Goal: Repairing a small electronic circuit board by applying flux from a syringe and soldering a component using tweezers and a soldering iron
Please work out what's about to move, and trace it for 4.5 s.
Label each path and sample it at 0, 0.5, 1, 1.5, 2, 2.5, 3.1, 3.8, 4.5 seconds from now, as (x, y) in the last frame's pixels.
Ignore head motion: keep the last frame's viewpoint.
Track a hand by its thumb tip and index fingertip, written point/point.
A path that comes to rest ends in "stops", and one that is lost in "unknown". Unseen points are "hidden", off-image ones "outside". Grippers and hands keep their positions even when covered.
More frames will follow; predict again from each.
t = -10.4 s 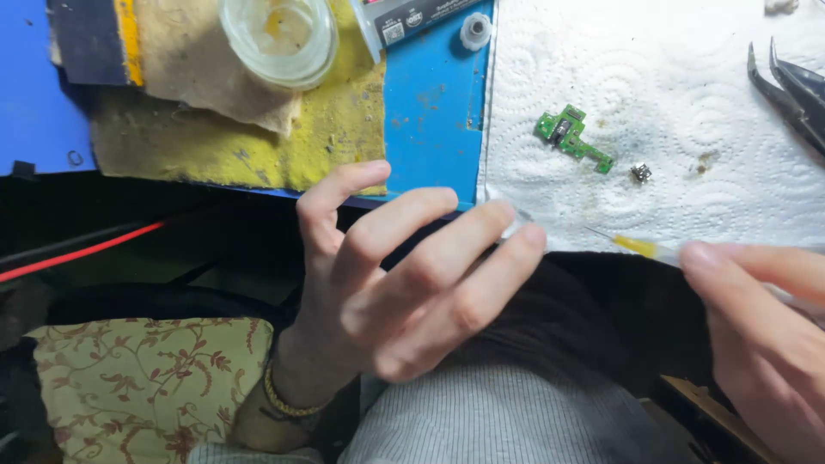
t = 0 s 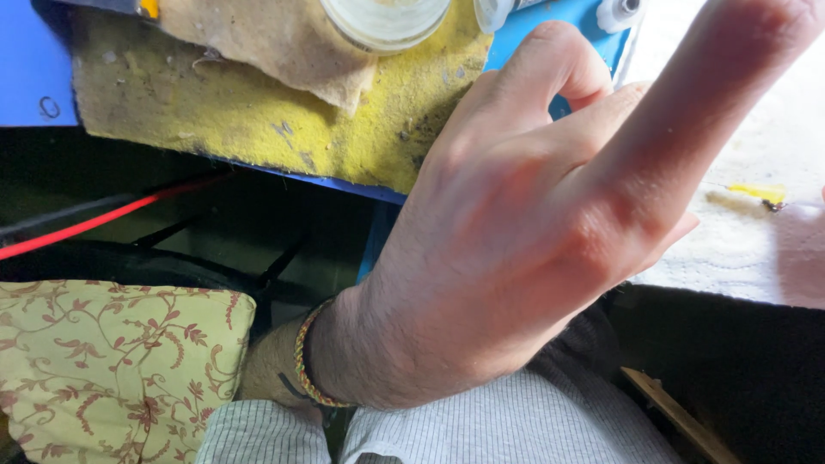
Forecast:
black curved tweezers: hidden hidden outside outside outside outside (714, 289) (684, 277) (684, 270)
small green circuit board: hidden (668, 151) (713, 127) stops
tiny metal connector: hidden (764, 209) (764, 209) (764, 209) (764, 209) (764, 209) (764, 209) (793, 209) (778, 215)
left hand: (625, 165)/(648, 78) (650, 147)/(687, 36) (717, 206)/(823, 92) (790, 400)/outside outside outside (823, 318)/outside (806, 308)/outside (781, 318)/(792, 280)

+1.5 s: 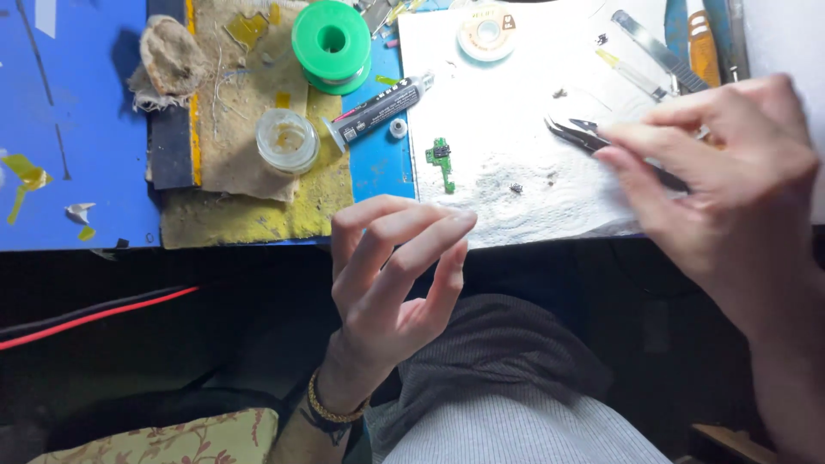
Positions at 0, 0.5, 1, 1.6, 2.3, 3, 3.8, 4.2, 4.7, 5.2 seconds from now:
black curved tweezers: (616, 153) (648, 185) (427, 176) (453, 217) (448, 219) (450, 217) (463, 227) (458, 225) (462, 227) (466, 233)
left hand: (460, 237)/(468, 219) (563, 235)/(584, 209) (478, 204)/(462, 179) (480, 209)/(471, 192) (486, 211)/(471, 191) (483, 220)/(464, 199) (489, 215)/(472, 197) (485, 213)/(467, 191) (488, 211)/(474, 188) (490, 209)/(478, 194)
right hand: (611, 121)/(618, 107) (619, 156)/(637, 140) (589, 203)/(606, 159) (531, 174)/(516, 159) (528, 185)/(506, 174) (546, 183)/(543, 174) (539, 174)/(531, 175) (536, 189)/(526, 187) (544, 180)/(534, 184) (546, 181)/(535, 187)

